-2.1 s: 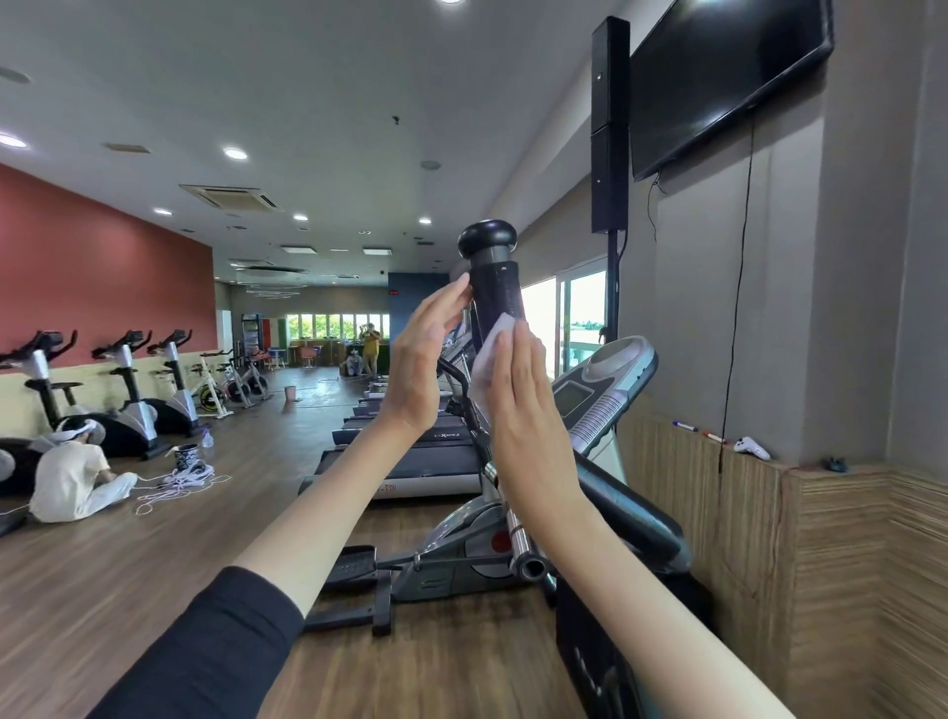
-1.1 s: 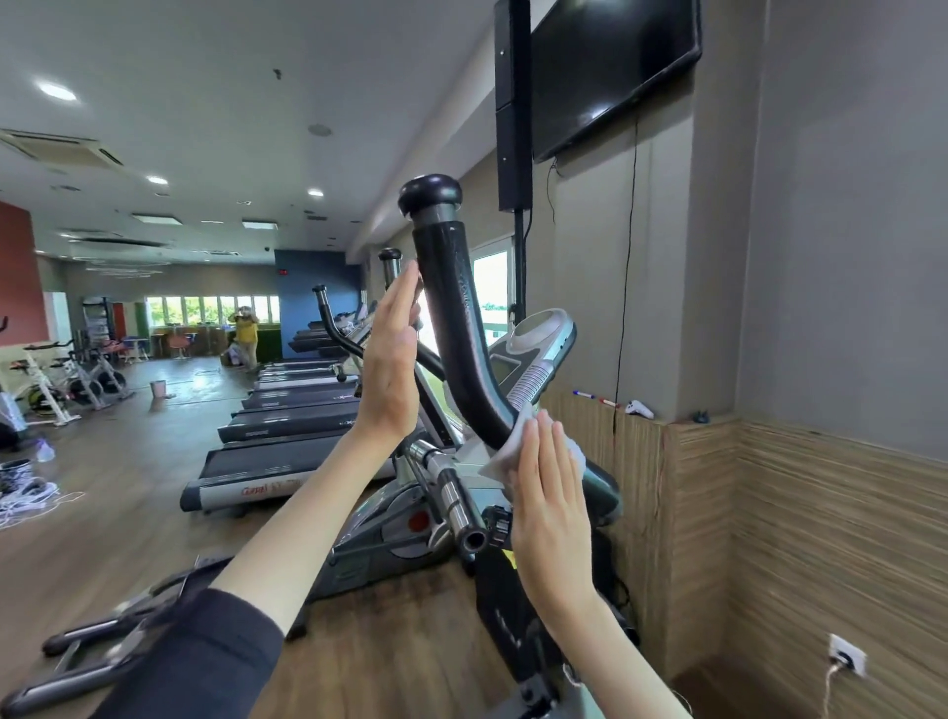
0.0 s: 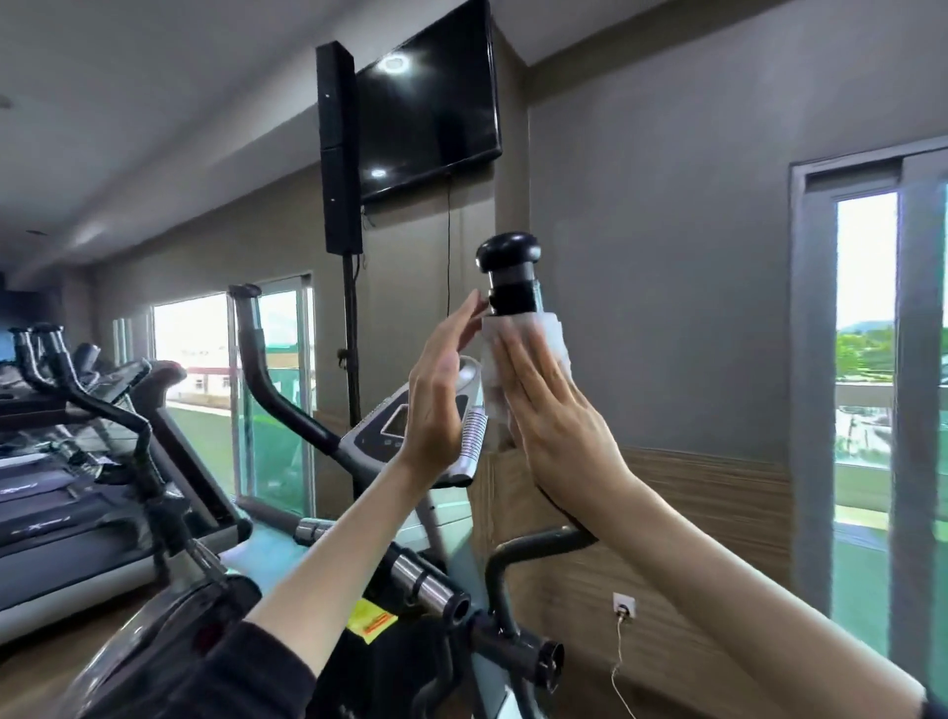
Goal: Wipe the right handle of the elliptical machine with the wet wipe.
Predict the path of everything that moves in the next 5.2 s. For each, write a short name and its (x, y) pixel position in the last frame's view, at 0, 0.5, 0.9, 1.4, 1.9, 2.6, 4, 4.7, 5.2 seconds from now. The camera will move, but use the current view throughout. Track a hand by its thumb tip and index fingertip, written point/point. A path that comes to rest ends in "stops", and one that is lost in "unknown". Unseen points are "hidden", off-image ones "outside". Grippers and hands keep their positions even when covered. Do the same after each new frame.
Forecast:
white wet wipe: (520, 356) (515, 316) (512, 327) (526, 396) (530, 402) (522, 370) (535, 451) (565, 493) (575, 524)
left hand: (454, 342)/(474, 298) (450, 339)/(475, 301) (450, 331)/(480, 291) (452, 339)/(490, 303) (463, 373)/(479, 325) (589, 542)/(534, 474) (598, 558)/(565, 501) (590, 571)/(560, 520) (584, 573)/(561, 522)
right hand: (524, 401)/(504, 333) (509, 368)/(487, 318) (504, 363)/(487, 336) (513, 420)/(499, 387) (520, 429)/(502, 384) (512, 391)/(499, 361) (533, 455)/(509, 430) (565, 496)/(531, 476) (580, 527)/(547, 508)

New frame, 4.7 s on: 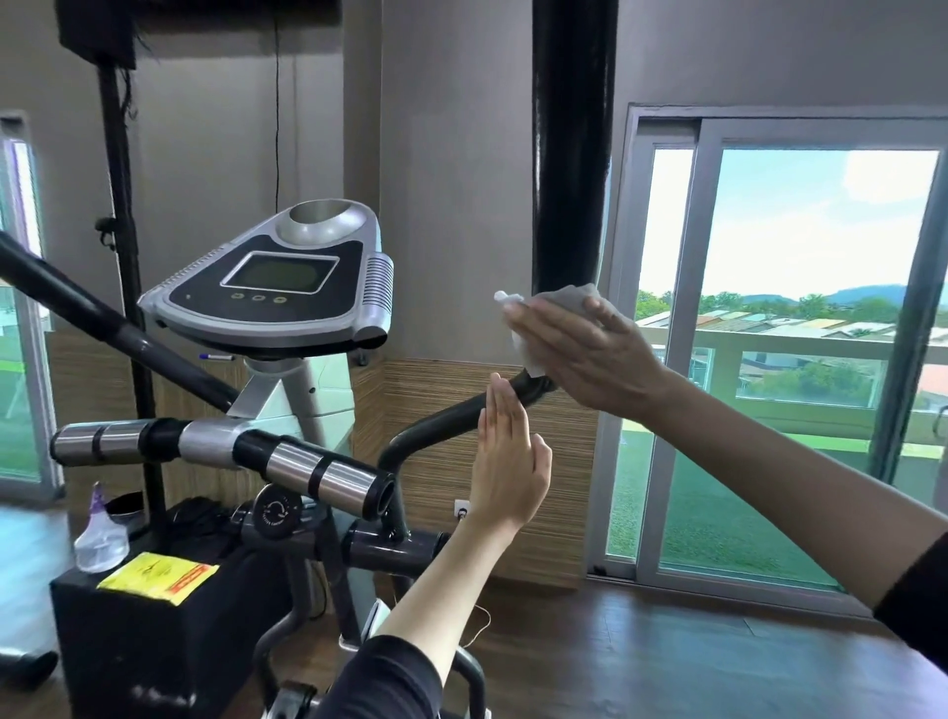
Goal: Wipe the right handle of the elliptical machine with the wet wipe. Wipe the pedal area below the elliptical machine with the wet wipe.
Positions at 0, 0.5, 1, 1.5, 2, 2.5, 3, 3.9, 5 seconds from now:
white wet wipe: (545, 320) (537, 369) (537, 371) (539, 357) (548, 352) (562, 383) (650, 477) (685, 591) (703, 561)
left hand: (535, 430)/(499, 380) (521, 437)/(495, 385) (522, 436)/(495, 384) (521, 434)/(497, 382) (525, 422)/(498, 372) (537, 433)/(511, 376) (589, 473)/(564, 414) (631, 569)/(606, 519) (662, 558)/(639, 530)
right hand: (537, 330)/(506, 298) (537, 376)/(507, 351) (531, 385)/(504, 358) (525, 378)/(508, 345) (571, 372)/(524, 356) (586, 407)/(552, 376) (661, 469)/(639, 457) (698, 573)/(671, 579) (712, 547)/(699, 556)

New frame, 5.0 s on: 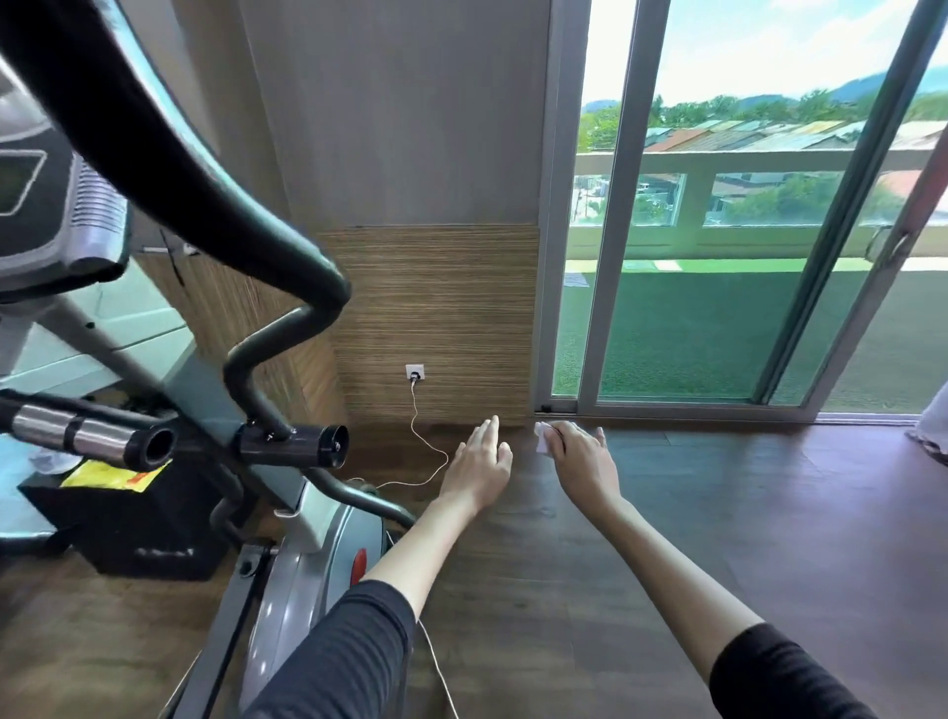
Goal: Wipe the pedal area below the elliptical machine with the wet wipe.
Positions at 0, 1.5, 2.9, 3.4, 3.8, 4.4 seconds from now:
white wet wipe: (545, 437) (530, 322) (487, 284) (452, 276) (445, 277) (434, 276)
left hand: (504, 440)/(494, 413) (508, 326)/(499, 317) (476, 282)/(465, 280) (441, 278)/(432, 274) (434, 280)/(426, 277) (424, 280)/(416, 277)
right hand: (551, 426)/(546, 432) (532, 313)/(531, 322) (490, 276)/(488, 284) (454, 268)/(452, 276) (448, 271)/(444, 278) (437, 268)/(433, 275)

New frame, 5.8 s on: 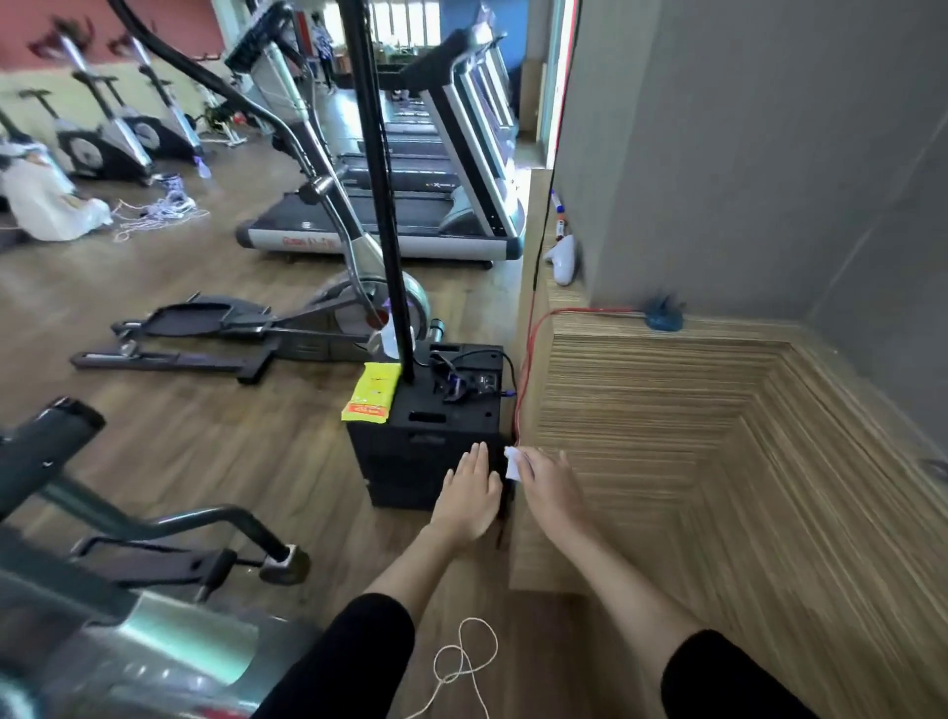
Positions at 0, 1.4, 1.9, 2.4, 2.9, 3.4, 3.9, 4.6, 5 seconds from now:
white wet wipe: (514, 463) (330, 316) (297, 276) (275, 266) (237, 249) (221, 237) (203, 229) (196, 213) (175, 213)
left hand: (493, 470)/(481, 441) (315, 329)/(301, 320) (287, 289)/(271, 285) (259, 275)/(245, 273) (220, 261)/(210, 256) (202, 246)/(193, 241) (186, 232)/(175, 229) (179, 216)/(168, 214) (158, 213)/(148, 212)
right hand: (522, 452)/(511, 450) (332, 307)/(329, 318) (300, 266)/(298, 277) (279, 256)/(273, 267) (242, 241)/(238, 251) (226, 228)/(224, 239) (205, 221)/(202, 230) (197, 204)/(192, 212) (176, 205)/(172, 213)

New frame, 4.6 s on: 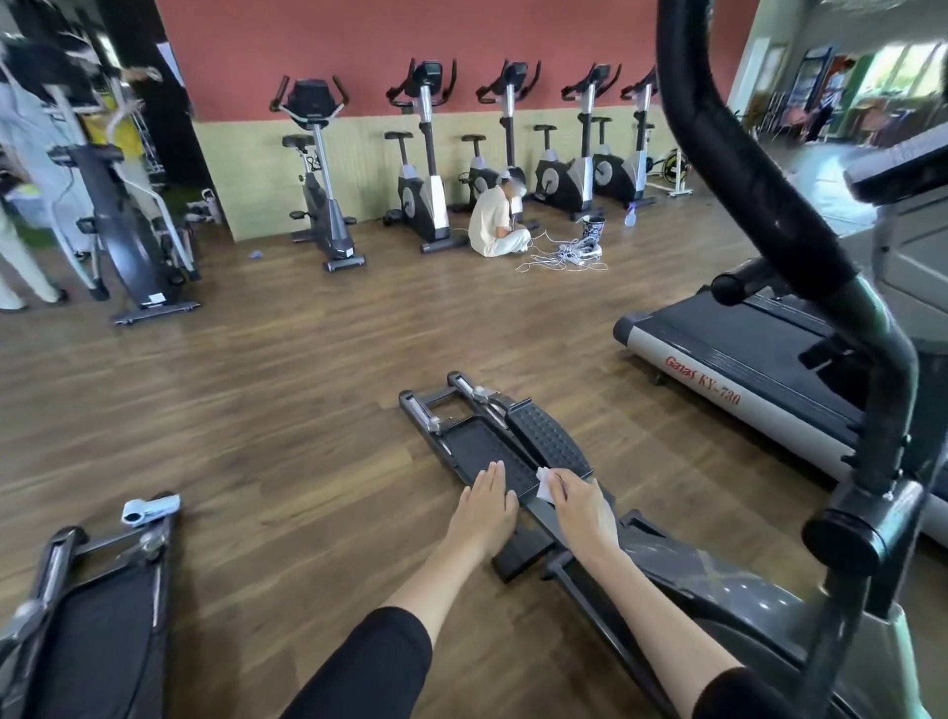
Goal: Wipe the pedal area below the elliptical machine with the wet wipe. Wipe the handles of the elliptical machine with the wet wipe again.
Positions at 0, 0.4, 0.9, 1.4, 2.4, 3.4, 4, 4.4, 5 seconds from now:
white wet wipe: (545, 485) (518, 439) (507, 394) (554, 361) (629, 410) (620, 375) (593, 86) outside outside
left hand: (509, 487)/(498, 457) (489, 436)/(483, 414) (476, 388)/(477, 373) (535, 357)/(539, 345) (616, 387)/(643, 381) (629, 353)/(667, 356) (665, 163)/(716, 119) (677, 5)/outside outside
right hand: (559, 474)/(542, 473) (527, 429)/(516, 431) (514, 389)/(506, 392) (564, 356)/(557, 363) (634, 404)/(636, 413) (619, 371)/(636, 375) (569, 75)/(616, 57) outside (681, 1)/outside

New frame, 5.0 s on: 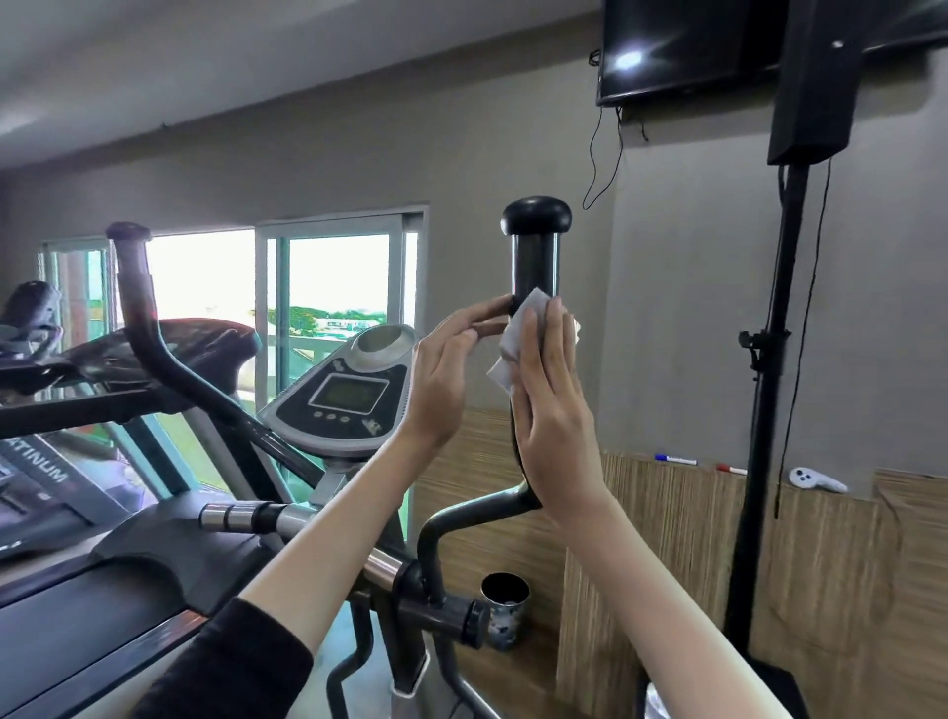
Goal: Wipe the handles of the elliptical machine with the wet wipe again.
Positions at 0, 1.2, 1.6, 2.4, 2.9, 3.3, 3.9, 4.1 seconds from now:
white wet wipe: (524, 341) (527, 396) (523, 342) (530, 377) (531, 331) (528, 378) (529, 410) (526, 415)
left hand: (468, 332)/(507, 302) (461, 311)/(508, 290) (463, 315)/(508, 295) (475, 427)/(477, 386) (550, 498)/(510, 443) (553, 499)/(509, 444) (547, 519)/(513, 465) (544, 527)/(511, 472)
right hand: (516, 369)/(536, 315) (518, 427)/(503, 373) (514, 365)/(513, 310) (515, 402)/(505, 366) (515, 352)/(513, 328) (510, 391)/(508, 367) (505, 432)/(510, 413) (507, 433)/(507, 410)

